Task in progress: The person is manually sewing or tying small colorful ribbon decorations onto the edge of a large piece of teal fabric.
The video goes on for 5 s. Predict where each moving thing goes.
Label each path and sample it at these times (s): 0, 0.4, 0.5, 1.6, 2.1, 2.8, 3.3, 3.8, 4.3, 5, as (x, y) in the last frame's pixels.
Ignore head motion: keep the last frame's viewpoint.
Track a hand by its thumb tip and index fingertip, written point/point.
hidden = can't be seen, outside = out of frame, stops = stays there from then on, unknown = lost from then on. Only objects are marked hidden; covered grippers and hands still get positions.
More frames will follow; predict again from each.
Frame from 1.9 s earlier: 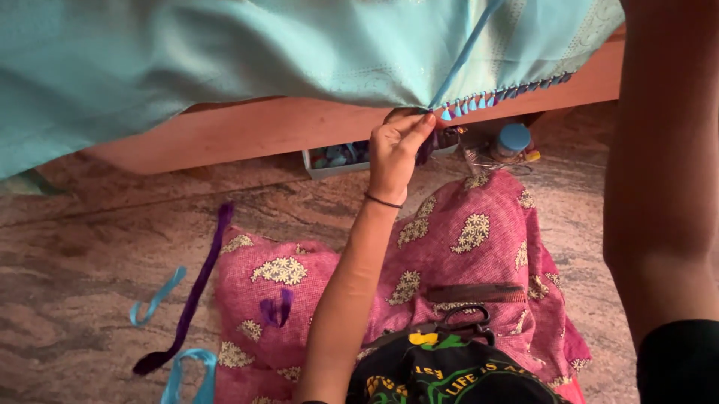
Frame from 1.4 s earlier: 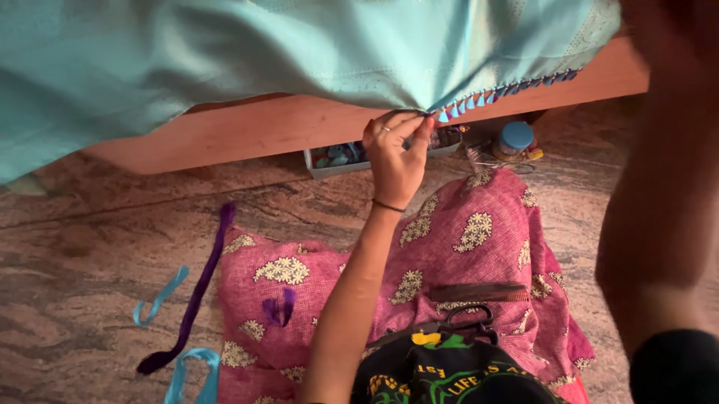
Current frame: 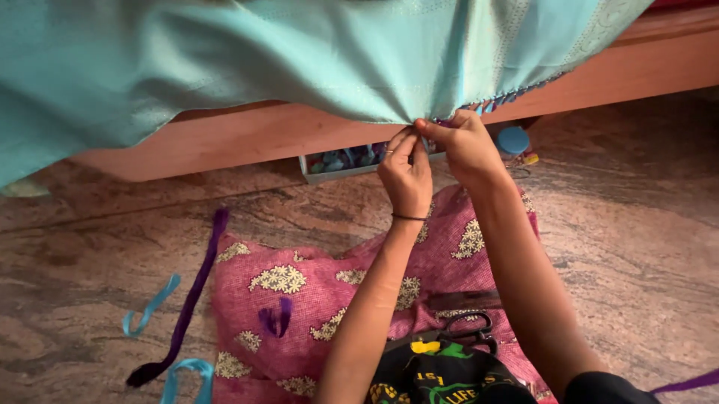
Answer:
light blue thread bundle: (424, 144) (427, 149) (427, 118) (413, 145) (410, 142) (411, 145) (414, 155) (416, 153) (412, 150) (412, 145)
dark brown comb: (465, 301) (465, 301) (465, 301) (481, 156) (456, 132) (454, 135) (501, 144) (457, 153) (464, 136) (456, 144)
left hand: (418, 136)/(419, 125) (422, 165)/(417, 151) (407, 158)/(395, 138) (409, 110)/(421, 113) (408, 112)/(419, 114) (409, 114)/(420, 114) (419, 118)/(425, 120) (415, 114)/(425, 117) stops
right hand: (421, 122)/(418, 121) (426, 119)/(420, 125) (428, 124)/(419, 127) (471, 177)/(458, 169) (451, 151)/(438, 139) (458, 148)/(445, 139) (455, 122)/(448, 128) (451, 154)/(437, 148) (470, 153)/(457, 136) (453, 169)/(439, 151)

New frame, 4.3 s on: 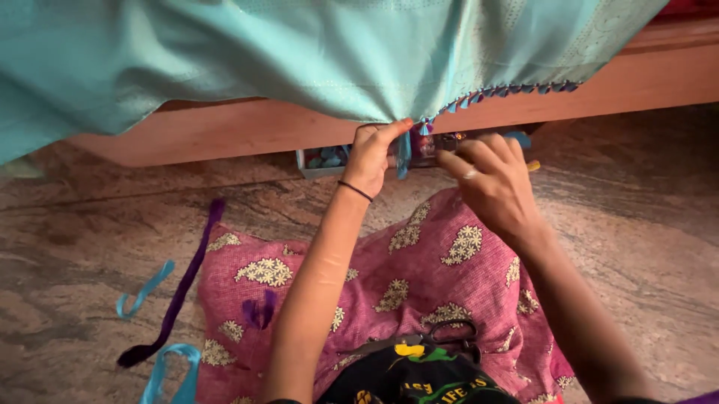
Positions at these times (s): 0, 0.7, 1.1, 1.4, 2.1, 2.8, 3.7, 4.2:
light blue thread bundle: (404, 155) (405, 149) (405, 171) hidden hidden (398, 174) hidden hidden
dark brown comb: (449, 146) (447, 152) (374, 196) (328, 224) stops
large teal fabric: (309, 54) (311, 49) (306, 50) (302, 50) (307, 53) (303, 57) (285, 52) (288, 51)
left hand: (406, 121)/(418, 124) (404, 120)/(416, 124) (407, 140)/(415, 140) (407, 147)/(414, 142) (412, 136)/(405, 127) (408, 127)/(414, 132) (410, 138)/(404, 131) (428, 141)/(409, 121)
right hand: (461, 160)/(448, 144) (446, 175)/(431, 157) (436, 233)/(430, 224) (412, 124)/(401, 130) (421, 118)/(417, 121) (407, 143)/(397, 145) (290, 26)/(286, 14) outside

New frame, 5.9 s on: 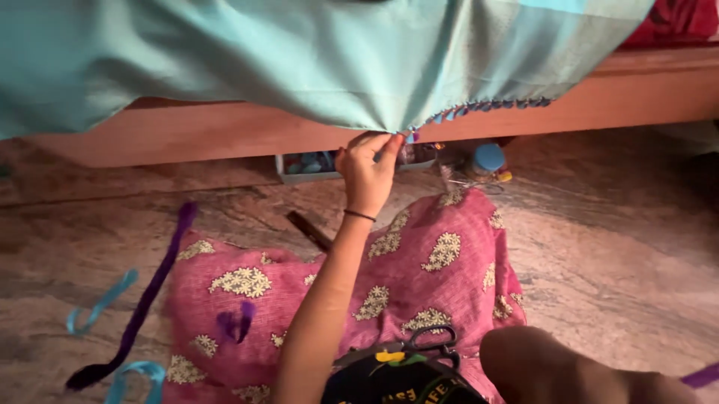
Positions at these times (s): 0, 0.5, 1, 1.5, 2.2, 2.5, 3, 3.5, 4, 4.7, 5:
light blue thread bundle: hidden hidden hidden hidden hidden hidden (385, 172) (379, 155) (381, 158) (392, 172) (378, 152)
thin gold thread: hidden hidden hidden (511, 374) hidden hidden (399, 138) (404, 133) (387, 134) (394, 129) (394, 126)
large teal fabric: (303, 58) (307, 62) (303, 71) (302, 76) (301, 81) (306, 82) (302, 71) (307, 66) (303, 65) (303, 63) (298, 67)

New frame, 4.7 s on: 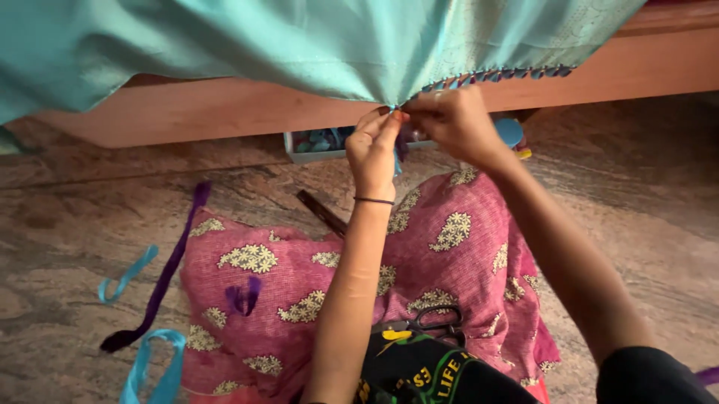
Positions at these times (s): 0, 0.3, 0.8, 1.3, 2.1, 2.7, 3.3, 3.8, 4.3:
light blue thread bundle: (397, 157) (382, 135) (384, 140) (381, 139) (385, 145) (397, 145) (392, 138) (396, 154) (396, 154)
thin gold thread: (399, 111) (398, 108) (394, 112) (408, 121) (406, 120) (405, 116) (416, 112) (415, 134) (405, 124)
left hand: (396, 114)/(402, 112) (402, 113)/(395, 111) (397, 120)/(393, 117) (395, 120)/(398, 117) (401, 121)/(399, 121) (413, 123)/(407, 123) (413, 115)/(405, 120) (416, 132)/(402, 127) (396, 118)/(393, 118)
right hand: (414, 119)/(406, 109) (417, 106)/(405, 103) (404, 112)/(391, 103) (425, 122)/(420, 115) (412, 116)/(404, 108) (423, 127)/(411, 114) (423, 105)/(421, 108) (414, 112)/(413, 116) (417, 128)/(419, 127)

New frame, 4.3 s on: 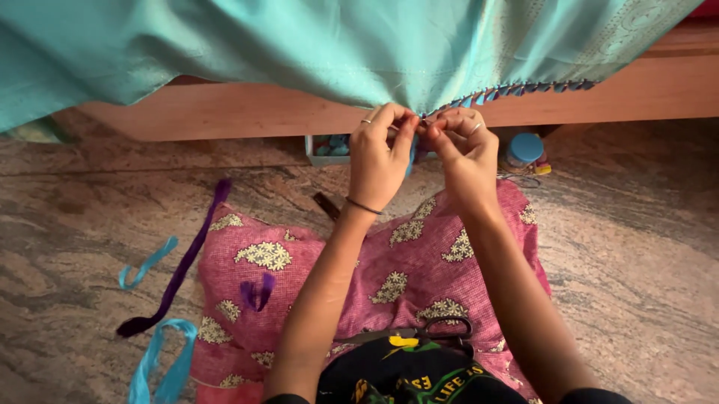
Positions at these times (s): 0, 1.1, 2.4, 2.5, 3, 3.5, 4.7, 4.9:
thin gold thread: (424, 123) (426, 123) (413, 124) (420, 126) (424, 119) (426, 117) (447, 116) (435, 118)
left hand: (415, 117)/(411, 117) (417, 119)/(418, 123) (400, 122)/(401, 127) (411, 126)/(412, 131) (422, 125)/(417, 123) (425, 120)/(418, 117) (442, 117)/(424, 135) (430, 111)/(418, 128)
right hand: (435, 128)/(437, 127) (444, 129)/(445, 129) (439, 130)/(440, 127) (441, 130)/(441, 129) (439, 122)/(446, 105) (437, 115)/(441, 108) (453, 112)/(454, 111) (451, 111)/(453, 109)

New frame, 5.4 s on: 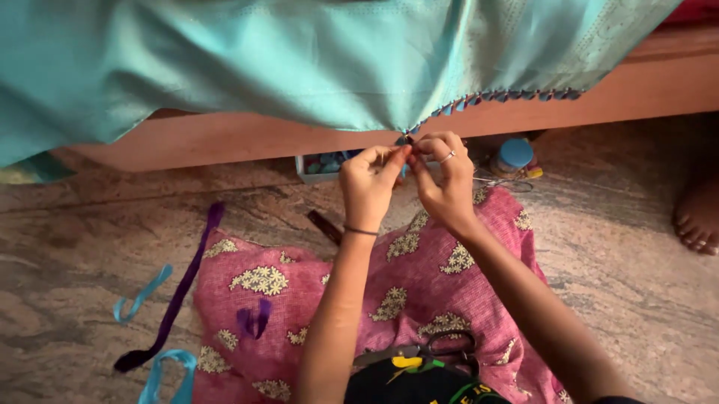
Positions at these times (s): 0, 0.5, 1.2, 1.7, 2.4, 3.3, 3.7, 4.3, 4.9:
light blue thread bundle: (403, 168) (403, 168) (403, 168) (403, 168) (403, 168) (403, 168) (401, 216) (400, 237) (397, 230)
large black-handled scissors: (425, 350) (410, 360) (455, 310) (457, 233) (456, 224) (491, 229) (493, 216) (521, 184) (500, 169)
thin gold thread: (408, 144) (395, 146) (384, 137) (377, 139) (378, 137) hidden hidden hidden hidden
left hand: (404, 149)/(402, 153) (387, 153)/(390, 156) (376, 144)/(380, 145) (368, 145)/(371, 145) (373, 143)/(372, 147) (365, 140)/(356, 133) (395, 142)/(397, 136) (400, 148)/(416, 145) (400, 149)/(413, 149)
right hand: (412, 158)/(417, 153) (447, 367)/(435, 352) (483, 337)/(475, 324) (497, 278)/(493, 275) (479, 258)/(485, 262) (522, 267)/(528, 273) (525, 256)/(528, 257) (552, 230)/(568, 194) (535, 208)/(555, 169)

